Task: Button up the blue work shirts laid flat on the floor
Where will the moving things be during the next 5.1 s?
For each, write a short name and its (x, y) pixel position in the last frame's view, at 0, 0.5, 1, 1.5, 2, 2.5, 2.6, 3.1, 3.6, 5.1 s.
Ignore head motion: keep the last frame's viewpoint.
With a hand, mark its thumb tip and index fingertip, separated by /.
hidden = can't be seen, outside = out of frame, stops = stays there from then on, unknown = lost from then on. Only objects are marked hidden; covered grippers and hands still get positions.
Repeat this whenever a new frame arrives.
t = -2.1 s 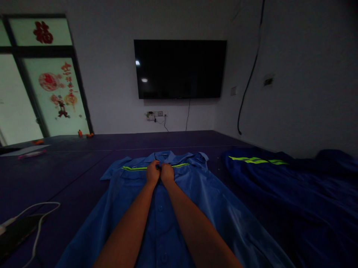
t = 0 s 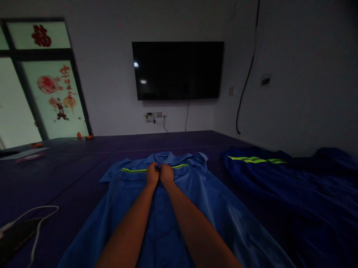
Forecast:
left hand: (157, 170)/(158, 164) (157, 170)/(159, 164) (157, 170)/(159, 166) (159, 168)/(159, 163) (160, 171)/(158, 168) (157, 185)/(158, 183) (156, 186)/(157, 187) (155, 181)/(157, 183) (157, 181)/(157, 183) (156, 185)/(156, 178)
right hand: (162, 169)/(161, 169) (162, 169)/(161, 170) (163, 169)/(161, 169) (164, 168)/(162, 165) (167, 171)/(163, 163) (164, 183)/(160, 179) (163, 185)/(160, 183) (160, 184)/(159, 185) stops

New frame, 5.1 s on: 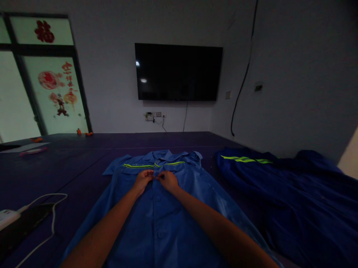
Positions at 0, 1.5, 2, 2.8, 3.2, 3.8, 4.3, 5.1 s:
left hand: (154, 178)/(154, 172) (156, 180)/(159, 178) (156, 180)/(158, 181) (156, 179)/(158, 177) (157, 179)/(155, 181) stops

